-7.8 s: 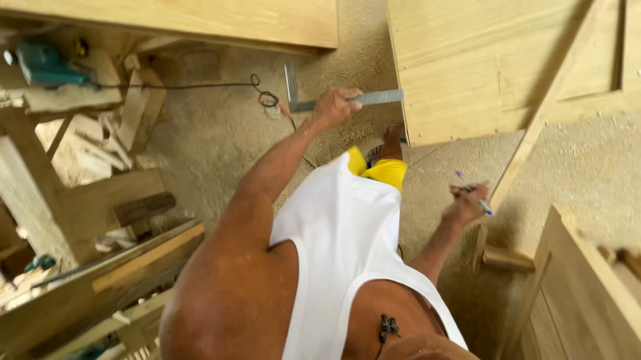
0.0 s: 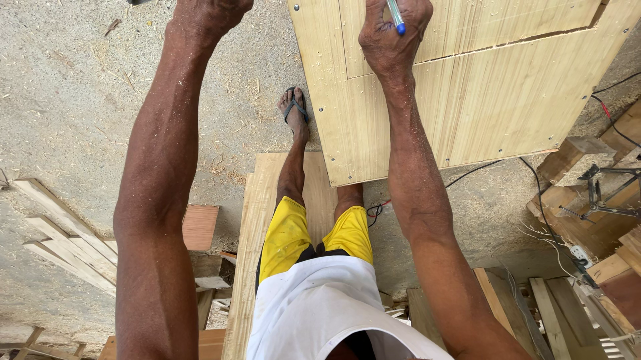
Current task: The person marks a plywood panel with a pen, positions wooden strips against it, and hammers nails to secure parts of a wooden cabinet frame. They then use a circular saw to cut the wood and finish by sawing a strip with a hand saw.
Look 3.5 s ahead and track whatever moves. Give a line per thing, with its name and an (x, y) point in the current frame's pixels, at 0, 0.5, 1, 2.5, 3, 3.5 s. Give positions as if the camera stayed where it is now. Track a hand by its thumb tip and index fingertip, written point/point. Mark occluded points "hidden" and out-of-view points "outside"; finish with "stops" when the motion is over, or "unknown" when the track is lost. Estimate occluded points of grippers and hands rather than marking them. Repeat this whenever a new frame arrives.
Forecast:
metal try square: hidden hidden outside (196, 82) stops
blue-capped ballpoint pen: (395, 14) (392, 9) (404, 16) (404, 96) stops
right hand: outside outside/(373, 7) outside/(385, 9) (388, 75)/(387, 65) stops

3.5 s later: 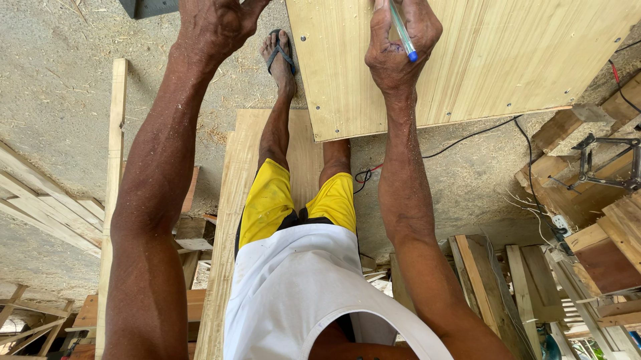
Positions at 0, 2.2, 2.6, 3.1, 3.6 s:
metal try square: (158, 7) (160, 1) (170, 60) (260, 166) (305, 146)
blue-capped ballpoint pen: (403, 30) (393, 23) (410, 28) (375, 111) (361, 147)
left hand: outside (266, 2)/outside (231, 11)/outside (295, 153)/(292, 139) (359, 167)/(358, 159)
right hand: (385, 4)/outside outside outside (365, 109)/(358, 93) (353, 149)/(349, 142)

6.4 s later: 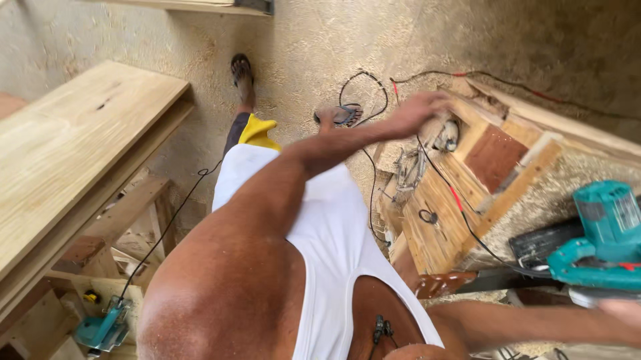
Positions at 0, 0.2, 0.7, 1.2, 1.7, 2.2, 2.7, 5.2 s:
wide flat wooden strip: outside outside outside outside outside outside outside (223, 36)
narrow pale wooden strip: hidden (567, 136) outside outside outside outside outside (335, 3)
left hand: (450, 108)/(455, 104) (285, 62)/(291, 51) (209, 18)/(211, 12) (162, 43)/(160, 36) (198, 2)/outside outside (157, 8)/outside unknown
right hand: outside (521, 163)/(510, 167) (248, 87)/(252, 100) outside outside (196, 54)/(215, 42) (136, 46)/(147, 35) (343, 118)/(349, 115)

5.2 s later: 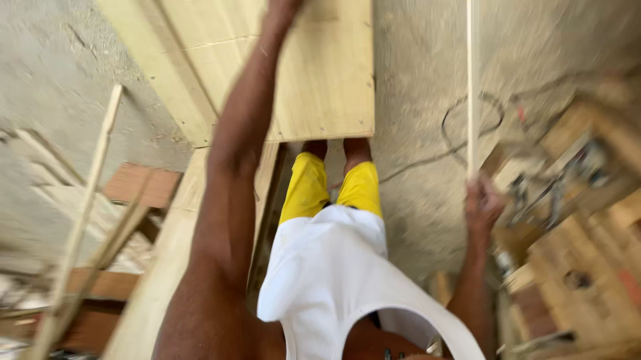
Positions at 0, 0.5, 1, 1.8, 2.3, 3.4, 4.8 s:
wide flat wooden strip: (178, 60) (178, 60) (178, 60) (178, 60) (178, 60) (178, 60) (164, 76)
narrow pale wooden strip: (473, 80) outside (406, 28) (414, 67) (419, 58) (323, 96) (323, 96)
cut-out plywood door panel: (225, 18) (225, 18) (225, 18) (269, 11) (296, 5) (330, 47) (330, 47)
right hand: (469, 180)/(474, 172) (423, 126)/(418, 127) (393, 164)/(389, 166) (398, 166)/(424, 158) (404, 155)/(430, 148) (266, 138)/(280, 112) (481, 231)/(481, 229)

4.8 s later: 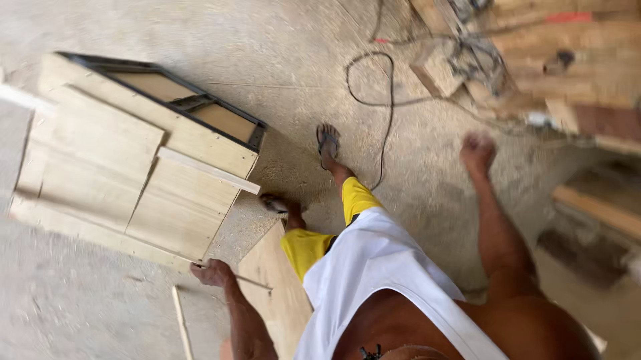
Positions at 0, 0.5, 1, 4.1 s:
wide flat wooden strip: (165, 252) (216, 229) (226, 204) (308, 90)
left hand: (201, 254)/(189, 258) (214, 243)/(213, 246) (210, 205)/(221, 203) (279, 97)/(292, 103)
right hand: (464, 131)/(465, 129) outside/(417, 6) outside outside

